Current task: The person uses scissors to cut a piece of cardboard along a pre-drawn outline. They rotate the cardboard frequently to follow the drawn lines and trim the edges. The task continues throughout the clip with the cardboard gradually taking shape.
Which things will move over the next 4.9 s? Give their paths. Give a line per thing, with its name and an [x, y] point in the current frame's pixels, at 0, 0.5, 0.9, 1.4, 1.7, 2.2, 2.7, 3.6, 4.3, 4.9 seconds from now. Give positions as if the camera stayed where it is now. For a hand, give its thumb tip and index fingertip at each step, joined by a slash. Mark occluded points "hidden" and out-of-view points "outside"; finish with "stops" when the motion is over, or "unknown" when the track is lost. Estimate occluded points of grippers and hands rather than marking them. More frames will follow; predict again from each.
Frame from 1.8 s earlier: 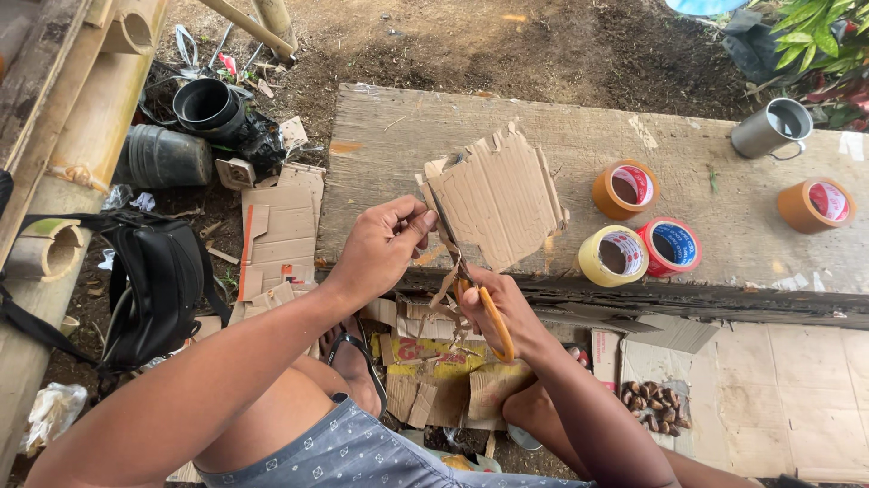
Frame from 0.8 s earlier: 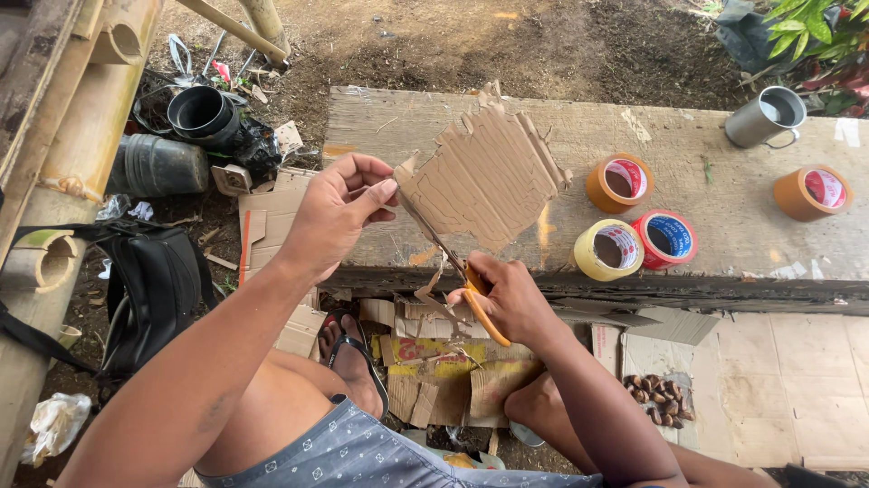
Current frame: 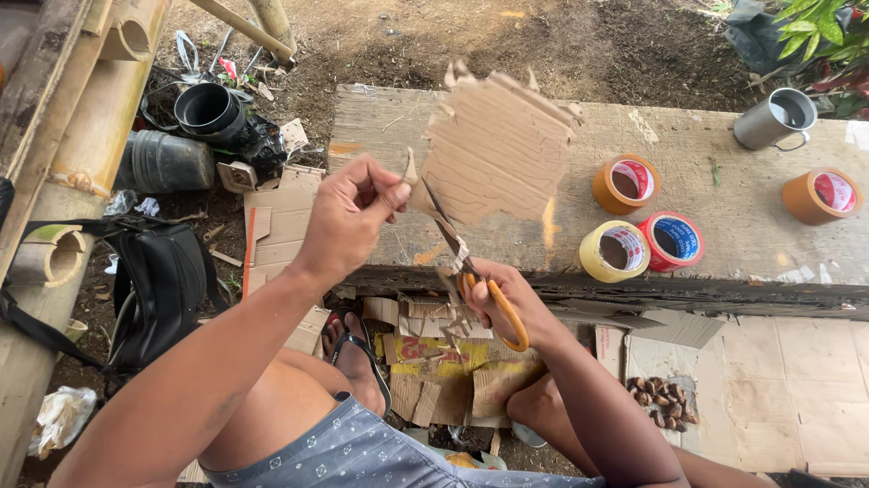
brown cardboard piece with drawn outline: [497, 149] [514, 196] [539, 168] [492, 114] [513, 114] [419, 117] [391, 140] [413, 162] [403, 193] [425, 191]
orange-handled scissors: [467, 267] [473, 271] [473, 269] [479, 268] [485, 265] [480, 264] [485, 260] [516, 277] [494, 266] [517, 257]
left hand: [407, 188]/[399, 191] [427, 210]/[421, 212] [424, 205]/[417, 210] [431, 218]/[429, 223] [444, 226]/[438, 227] [435, 224]/[433, 214] [432, 214]/[427, 196] [365, 209]/[350, 217] [402, 197]/[402, 183] [405, 210]/[411, 194]
right hand: [474, 287]/[475, 302] [478, 289]/[476, 300] [473, 284]/[462, 293] [489, 285]/[476, 296] [510, 288]/[482, 293] [502, 286]/[476, 296] [516, 284]/[484, 298] [493, 311]/[534, 268] [531, 281]/[495, 301] [544, 288]/[496, 278]

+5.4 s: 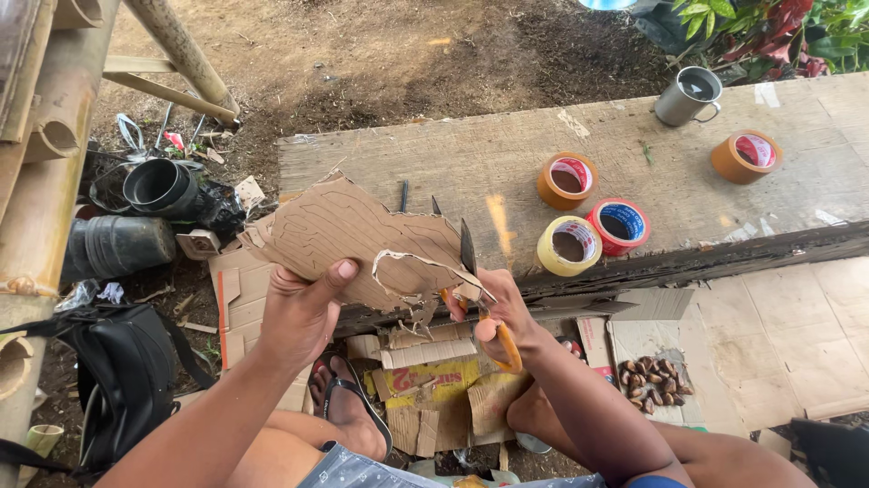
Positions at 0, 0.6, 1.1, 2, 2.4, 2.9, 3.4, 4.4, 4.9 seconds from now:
brown cardboard piece with drawn outline: [360, 244] [342, 235] [340, 242] [329, 255] [322, 259] [313, 267] [403, 174] [366, 237] [374, 260]
orange-handled scissors: [475, 291] [467, 285] [460, 293] [437, 302] [439, 303] [425, 306] [462, 265] [393, 315] [390, 329]
left hand: [348, 270]/[343, 245] [333, 261]/[337, 237] [336, 262]/[341, 240] [315, 274]/[321, 253] [314, 278]/[322, 260] [303, 276]/[310, 254] [374, 273]/[390, 243] [330, 243]/[325, 193] [333, 244]/[341, 218]
right hand: [487, 335]/[453, 299] [478, 326]/[463, 308] [447, 320]/[442, 300] [449, 334]/[438, 319] [438, 334]/[442, 318] [433, 349]/[451, 327] [462, 314]/[451, 302] [414, 345]/[427, 338] [401, 352]/[397, 343]

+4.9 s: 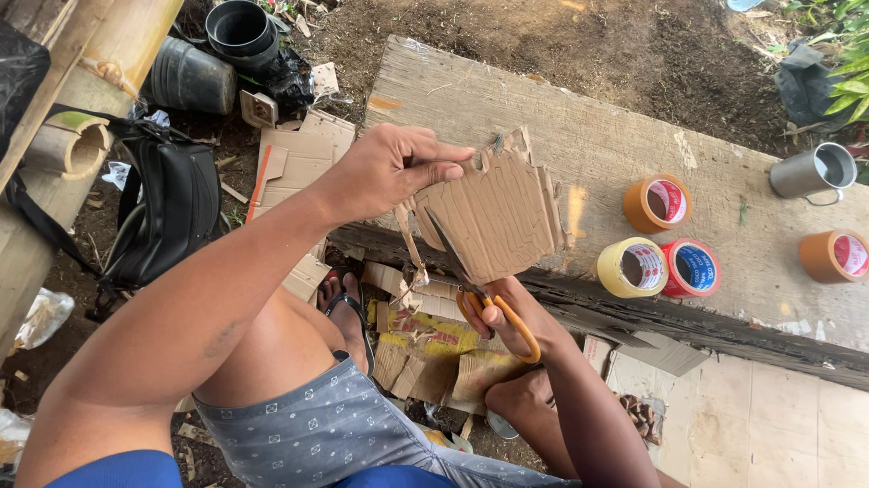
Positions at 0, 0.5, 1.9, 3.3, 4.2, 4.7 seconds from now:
brown cardboard piece with drawn outline: [492, 214] [571, 194] [537, 195] [521, 196] [443, 230] [449, 232]
orange-handled scissors: [474, 287] [518, 253] [500, 266] [490, 269] [455, 305] [459, 311]
left hand: [460, 180]/[476, 156] [478, 173]/[472, 156] [472, 196]/[469, 208] [449, 198]/[443, 208] [444, 202]/[428, 184] [452, 204]/[418, 204]
right hand: [492, 318]/[464, 301] [535, 291]/[498, 286] [510, 291]/[496, 302] [492, 279]/[497, 305] [455, 306]/[487, 337] [484, 307]/[483, 354]

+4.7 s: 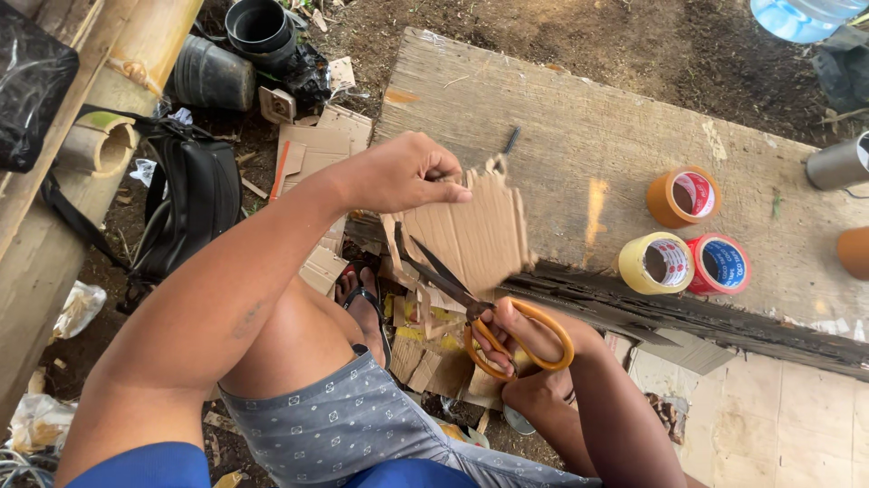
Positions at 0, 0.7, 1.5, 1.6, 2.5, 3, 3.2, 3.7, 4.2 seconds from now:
brown cardboard piece with drawn outline: [466, 228] [469, 164] [461, 175] [466, 171] [581, 227] [576, 216] [576, 175] [573, 152] [572, 154]
orange-handled scissors: [475, 308] [496, 287] [495, 290] [498, 293] [709, 235] [701, 239] [708, 229] [561, 269] [553, 268]
left hand: [470, 200]/[435, 199] [453, 134]/[417, 149] [440, 138]/[431, 151] [436, 127]/[416, 148] [526, 188]/[519, 179] [522, 197]/[521, 197] [512, 173]/[518, 168] [502, 151]/[501, 142] [499, 157]/[502, 157]
right hand: [500, 304]/[498, 351] [524, 300]/[513, 327] [506, 312]/[518, 323] [512, 320]/[524, 324] [623, 237]/[655, 248] [618, 232]/[654, 245] [669, 224]/[677, 225] [584, 280]/[561, 320] [563, 273]/[558, 315]

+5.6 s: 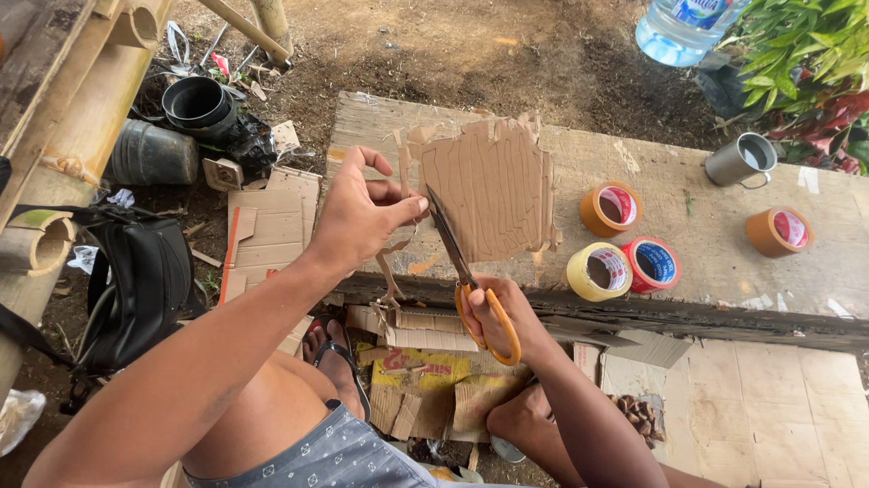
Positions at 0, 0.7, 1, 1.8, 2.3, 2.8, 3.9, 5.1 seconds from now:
brown cardboard piece with drawn outline: [486, 190] [485, 194] [481, 201] [476, 199] [486, 207] [487, 200] [471, 185] [491, 224]
orange-handled scissors: [467, 281] [461, 282] [462, 286] [470, 299] [465, 289] [468, 289] [490, 294] [499, 298]
left hand: [419, 200]/[389, 174] [420, 205]/[385, 180] [416, 210]/[385, 179] [389, 191]/[391, 187] [399, 195]/[399, 192] [395, 196]/[397, 192] [406, 197]/[391, 201] [423, 222]/[415, 226]
right hand: [464, 288]/[476, 315] [460, 289]/[468, 315] [457, 292]/[468, 317] [457, 316]/[486, 319] [460, 307]/[474, 327] [464, 308]/[471, 323] [532, 324]/[514, 342] [561, 320]/[521, 347]

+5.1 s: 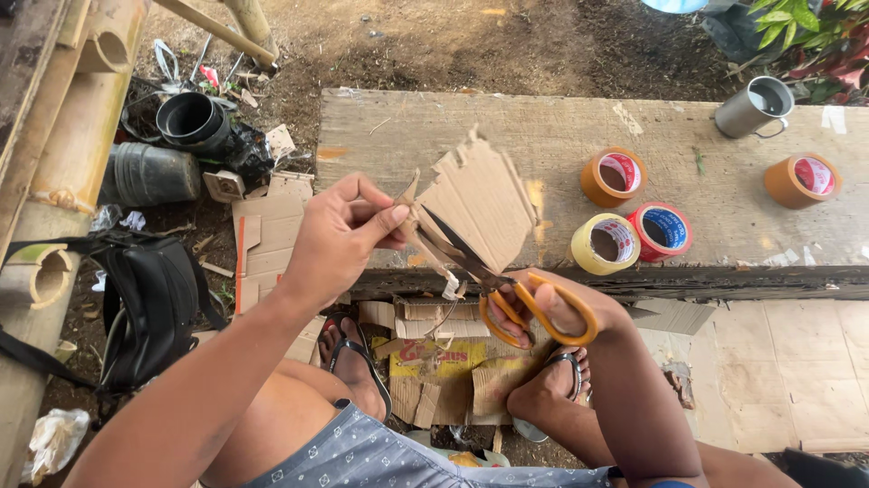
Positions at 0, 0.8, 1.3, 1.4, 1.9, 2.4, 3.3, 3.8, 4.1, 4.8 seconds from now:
brown cardboard piece with drawn outline: [475, 203] [508, 202] [518, 182] [497, 188] [451, 176] [434, 162] [378, 152] [374, 197] [385, 221] [384, 241]
orange-handled scissors: [490, 281] [470, 284] [468, 276] [473, 286] [458, 286] [447, 279] [486, 265] [497, 273] [501, 280] [500, 292]
left hand: [403, 210]/[395, 215] [421, 244]/[428, 241] [426, 241]/[426, 245] [387, 206]/[397, 208] [392, 195]/[396, 158] [374, 178]/[387, 168] [383, 231]/[391, 208] [301, 182]/[237, 84] [366, 211]/[354, 185] [375, 233]/[368, 209]
right hand: [554, 298]/[521, 327] [473, 315]/[471, 308] [483, 308]/[466, 305] [487, 316]/[477, 311] [485, 312]/[471, 322] [478, 308]/[467, 316] [514, 294]/[491, 303] [491, 330]/[521, 290] [502, 325]/[507, 294] [502, 331]/[515, 293]

